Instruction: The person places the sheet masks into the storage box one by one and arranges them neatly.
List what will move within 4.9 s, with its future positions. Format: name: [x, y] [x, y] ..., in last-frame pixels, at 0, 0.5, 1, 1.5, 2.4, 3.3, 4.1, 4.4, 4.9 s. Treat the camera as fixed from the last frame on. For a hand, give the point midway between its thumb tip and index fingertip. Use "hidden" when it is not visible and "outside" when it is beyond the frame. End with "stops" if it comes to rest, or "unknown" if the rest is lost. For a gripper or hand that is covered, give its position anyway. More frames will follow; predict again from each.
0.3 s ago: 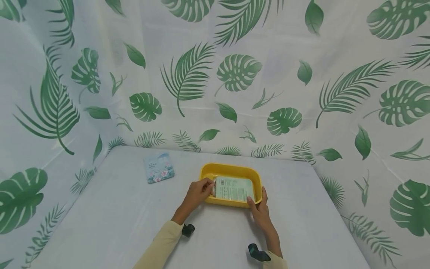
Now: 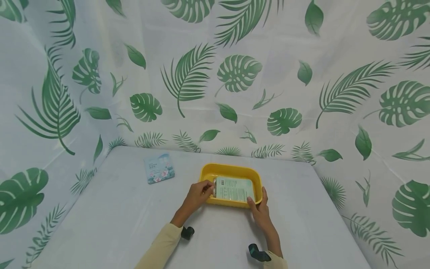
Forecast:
blue floral sheet mask packet: [159, 168] [159, 168] [159, 168] [160, 168] [161, 165] [157, 168] [155, 172] [157, 175] [154, 176]
left hand: [221, 187] [213, 181] [172, 176] [164, 181] [161, 177] [156, 177] [151, 179] stops

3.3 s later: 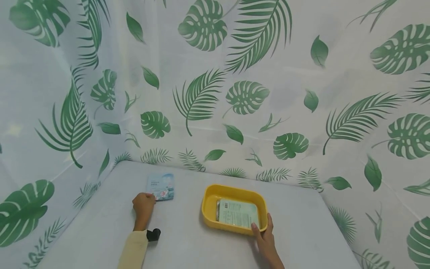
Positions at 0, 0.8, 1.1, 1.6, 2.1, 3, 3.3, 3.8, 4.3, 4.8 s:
blue floral sheet mask packet: [161, 187] [158, 191] [160, 195] [157, 195] [156, 195] [186, 191] [203, 196] [214, 203] [218, 205] [224, 207]
left hand: [159, 196] [153, 198] [150, 196] [151, 196] [148, 197] [180, 186] [196, 189] [210, 191] [215, 193] [219, 198]

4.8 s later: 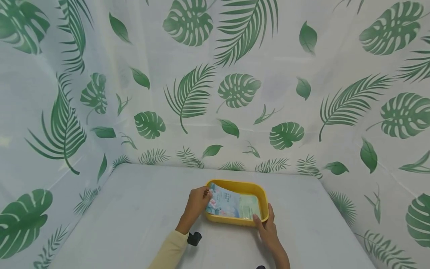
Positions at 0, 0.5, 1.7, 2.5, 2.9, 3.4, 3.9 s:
blue floral sheet mask packet: [224, 202] [232, 205] [237, 206] stops
left hand: [218, 193] [223, 199] [228, 203] [228, 204] [228, 203] [229, 206] [225, 212]

